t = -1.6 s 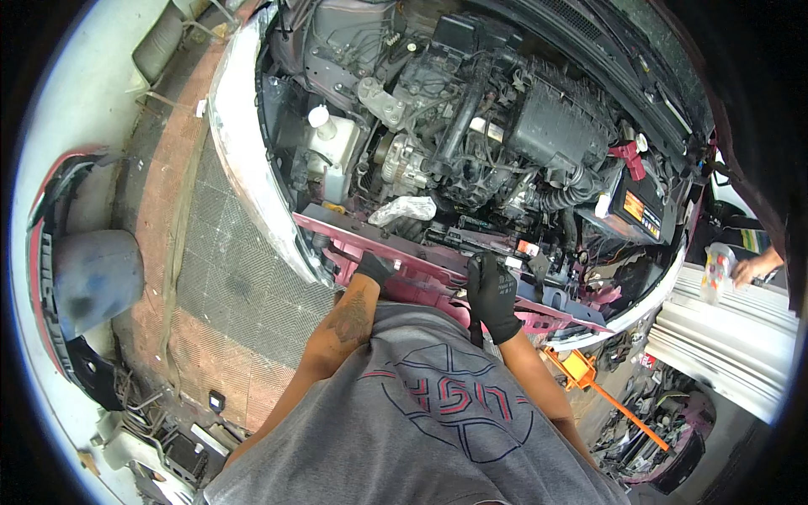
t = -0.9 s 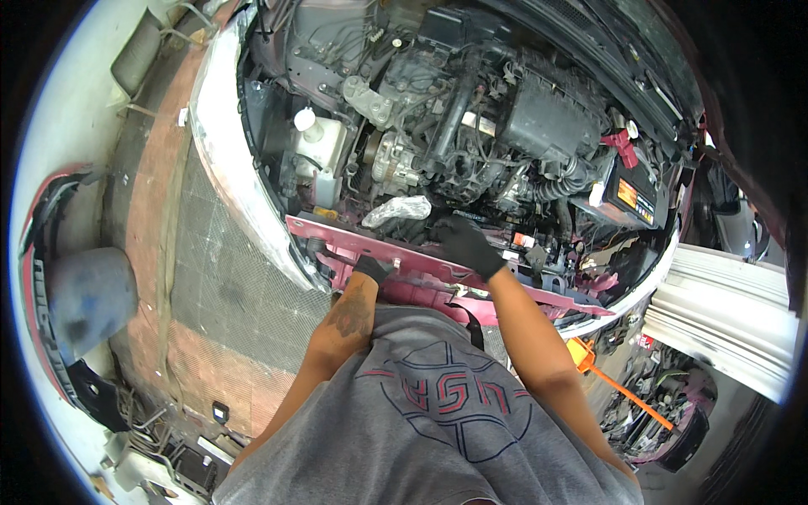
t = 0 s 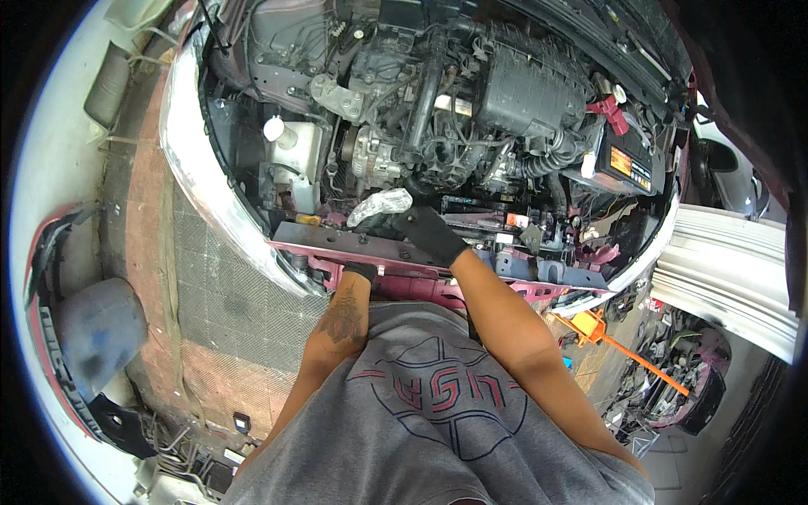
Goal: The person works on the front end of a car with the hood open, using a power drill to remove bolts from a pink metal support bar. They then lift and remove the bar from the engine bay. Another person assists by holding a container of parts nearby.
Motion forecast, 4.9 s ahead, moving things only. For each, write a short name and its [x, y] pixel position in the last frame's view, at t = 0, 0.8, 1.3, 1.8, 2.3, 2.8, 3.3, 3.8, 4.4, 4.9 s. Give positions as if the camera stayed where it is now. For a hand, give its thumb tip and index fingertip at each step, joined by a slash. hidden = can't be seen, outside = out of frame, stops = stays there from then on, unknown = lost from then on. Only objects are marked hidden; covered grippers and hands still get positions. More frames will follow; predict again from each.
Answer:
pink metal support bar: [436, 259] [450, 265] [460, 260] [456, 261] [454, 260] [457, 260] stops
yellow sensor connector with wire: hidden hidden [479, 234] [471, 230] [471, 227] [481, 236] [490, 253] [475, 233] [486, 248] [487, 252]
left hand: [375, 232]/[380, 221] [458, 249]/[463, 221] [436, 256]/[439, 238] [426, 257]/[431, 249] [422, 256]/[423, 251] [422, 259]/[425, 252] [425, 264]/[424, 259] [420, 260]/[416, 254] stops
right hand: [394, 225]/[399, 226] [453, 249]/[445, 236] [465, 240]/[472, 230] [467, 234]/[461, 226] [471, 234]/[473, 225] [479, 245]/[484, 238] [491, 261]/[490, 254] [480, 233]/[482, 231] [486, 255]/[488, 247] [487, 258]/[491, 253]

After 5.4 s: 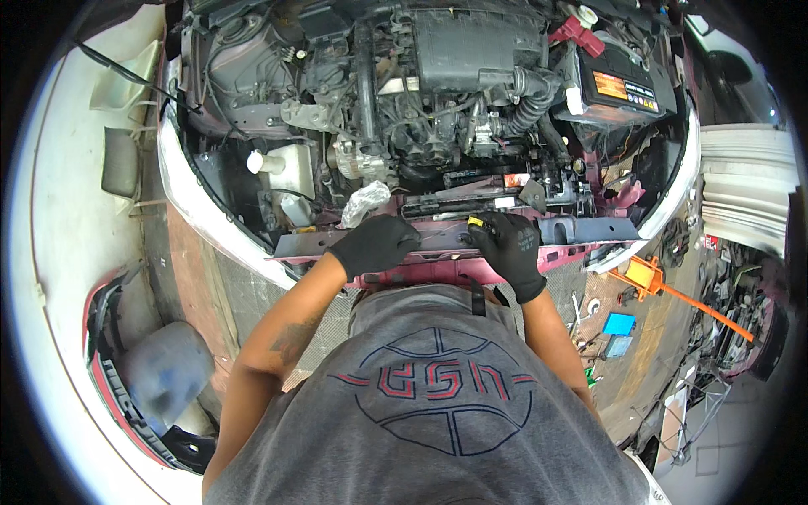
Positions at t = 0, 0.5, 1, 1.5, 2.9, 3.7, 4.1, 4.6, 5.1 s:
yellow sensor connector with wire: [475, 221] [479, 219] [496, 220] stops
left hand: [417, 251]/[410, 242] [413, 261]/[418, 237] [441, 227]/[439, 220] [444, 225]/[438, 222] [478, 222]/[485, 199] [491, 232]/[493, 217] [491, 231]/[494, 214] [493, 227]/[498, 215] [494, 226]/[501, 213]
right hand: [475, 230]/[483, 221] [479, 225]/[483, 218] [507, 216]/[507, 212] [502, 217]/[507, 212] [509, 225]/[514, 210] [549, 221]/[541, 207] [526, 226]/[519, 216] [509, 234]/[507, 219] [505, 235]/[509, 234]

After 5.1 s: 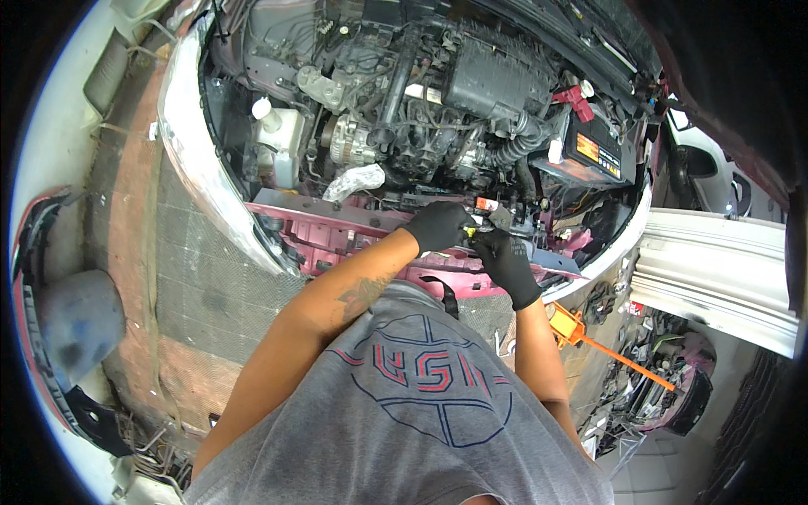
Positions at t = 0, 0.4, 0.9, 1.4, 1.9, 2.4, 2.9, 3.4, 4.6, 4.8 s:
right hand: [477, 243]/[480, 244] [478, 238]/[487, 241] [477, 234]/[486, 239] [477, 235]/[488, 237] [473, 237]/[482, 234] [473, 237]/[485, 235] [476, 236]/[489, 232] stops

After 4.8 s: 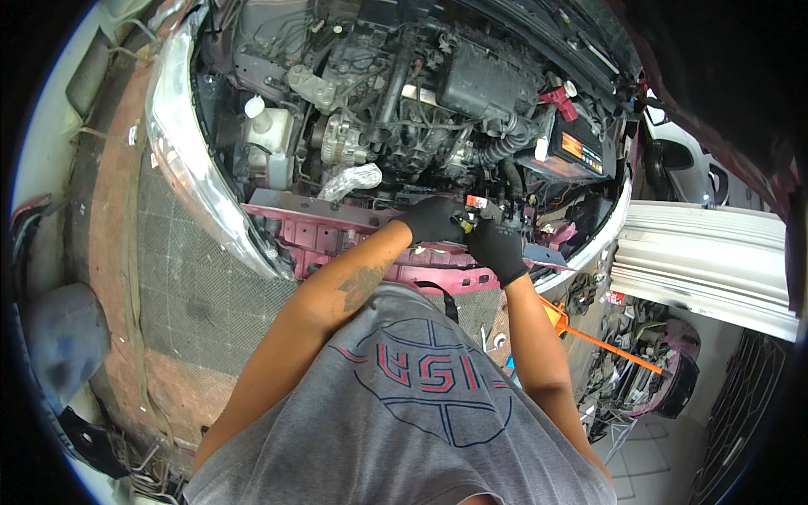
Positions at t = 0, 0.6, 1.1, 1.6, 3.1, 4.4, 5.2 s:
blue cordless power drill: hidden hidden hidden hidden [424, 366] [546, 336] [520, 293]
left hand: [469, 236]/[467, 221] [465, 231]/[459, 220] [466, 235]/[468, 217] [454, 230]/[461, 216] [418, 249]/[427, 222] [561, 319]/[558, 315] [457, 225]/[449, 222]
right hand: [467, 232]/[480, 224] [468, 229]/[480, 225] [494, 300]/[500, 297] [407, 411]/[400, 415] [410, 387]/[431, 381] [496, 345]/[509, 328] [509, 293]/[508, 282]

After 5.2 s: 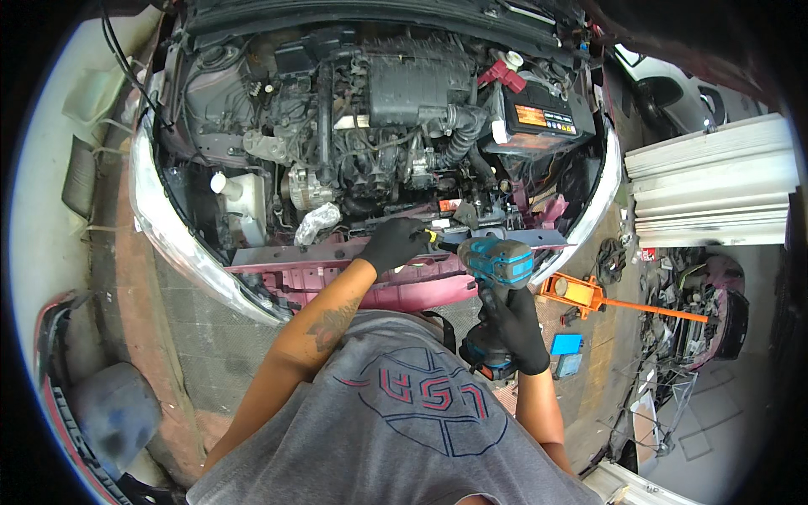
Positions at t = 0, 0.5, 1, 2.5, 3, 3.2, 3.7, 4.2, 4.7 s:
blue cordless power drill: [499, 290] [497, 267] [502, 260] [496, 258] [543, 299] [533, 331] [478, 397] [482, 388] [525, 376]
left hand: [428, 236]/[423, 234] [433, 244]/[435, 231] [435, 244]/[436, 232] [431, 239]/[433, 228] [432, 241]/[432, 230] [429, 240]/[428, 232] [435, 262]/[434, 220] [444, 305]/[459, 264] [507, 378]/[540, 348]
right hand: [484, 294]/[485, 282] [477, 273]/[483, 259] [483, 266]/[495, 268] [480, 270]/[484, 253] [533, 305]/[539, 279] [524, 340]/[525, 327] [472, 392]/[472, 398] [478, 389]/[481, 388] [530, 406]/[555, 355]

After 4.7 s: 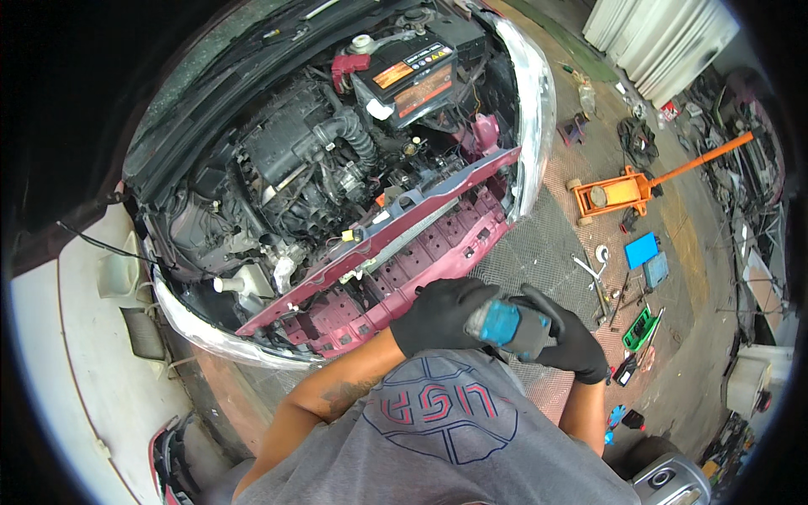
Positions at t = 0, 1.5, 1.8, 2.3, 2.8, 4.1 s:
pink metal support bar: [372, 239] [372, 239] [372, 239] [372, 239] [372, 239] [367, 257]
left hand: [483, 337]/[498, 287] [330, 248]/[307, 230] [323, 243]/[294, 231] [344, 255]/[322, 230] [389, 256]/[361, 228] [284, 299]/[291, 293]
right hand: [521, 361]/[527, 286] [510, 335]/[515, 348] [503, 328]/[504, 339] [506, 348]/[509, 355] [485, 275]/[482, 274] [469, 175]/[461, 183]

